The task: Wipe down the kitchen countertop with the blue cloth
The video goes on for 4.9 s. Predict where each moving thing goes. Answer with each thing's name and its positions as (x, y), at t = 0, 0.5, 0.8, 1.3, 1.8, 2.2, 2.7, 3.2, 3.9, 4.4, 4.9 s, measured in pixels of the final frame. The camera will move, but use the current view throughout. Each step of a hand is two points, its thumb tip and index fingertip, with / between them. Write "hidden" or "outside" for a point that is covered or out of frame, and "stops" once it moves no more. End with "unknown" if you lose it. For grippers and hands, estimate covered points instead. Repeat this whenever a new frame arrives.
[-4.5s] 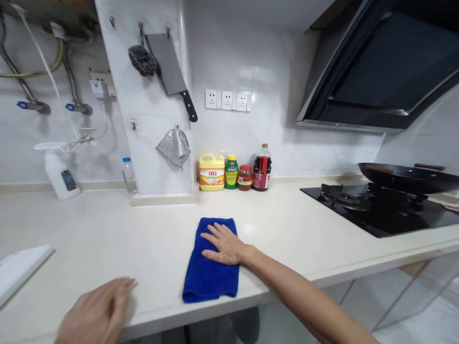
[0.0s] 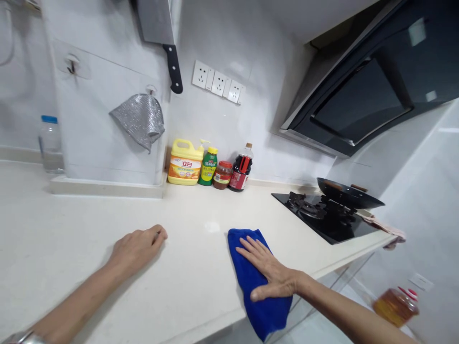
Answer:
blue cloth: (260, 279) (220, 232) (200, 216) (182, 205) (182, 223) (178, 256) (178, 253) (230, 227) (265, 265) (252, 286) (210, 310)
left hand: (160, 232)/(162, 241) (162, 236)/(161, 243) (162, 238)/(163, 244) (162, 239)/(163, 244) (152, 225)/(155, 227) (159, 236)/(158, 242) (157, 232)/(160, 233) (153, 232)/(157, 235) (153, 232)/(158, 233) (154, 233)/(159, 233) (161, 242)/(163, 234)
right hand: (252, 302)/(236, 249) (204, 225)/(202, 214) (184, 210)/(186, 201) (167, 200)/(170, 192) (164, 216)/(171, 204) (165, 243)/(177, 225) (167, 233)/(176, 215) (222, 214)/(229, 206) (250, 247)/(248, 230) (241, 279)/(238, 251) (188, 318)/(199, 272)

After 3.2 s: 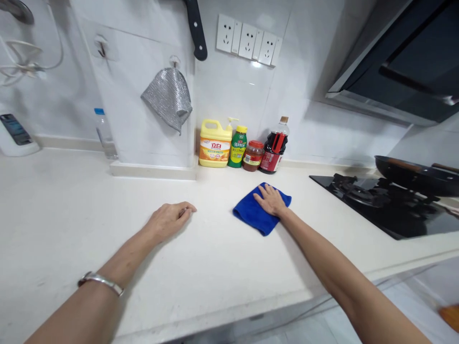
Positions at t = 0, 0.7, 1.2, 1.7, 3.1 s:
blue cloth: (262, 208) (304, 250) (291, 271) (249, 288) hidden
left hand: (190, 210)/(194, 212) (190, 209)/(195, 210) (192, 211)/(195, 210) (198, 219)/(199, 212) (164, 280)/(158, 272)
right hand: (254, 194)/(260, 187) (286, 231)/(283, 212) (278, 263)/(274, 234) (229, 291)/(236, 251) unknown

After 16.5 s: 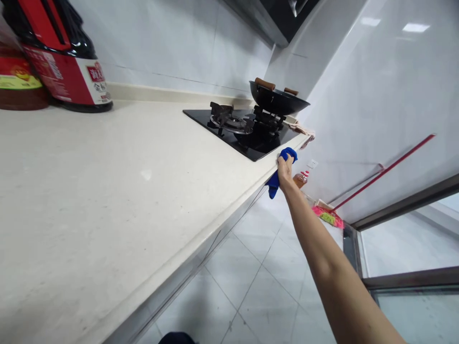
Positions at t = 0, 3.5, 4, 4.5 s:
blue cloth: hidden (25, 338) hidden (79, 308)

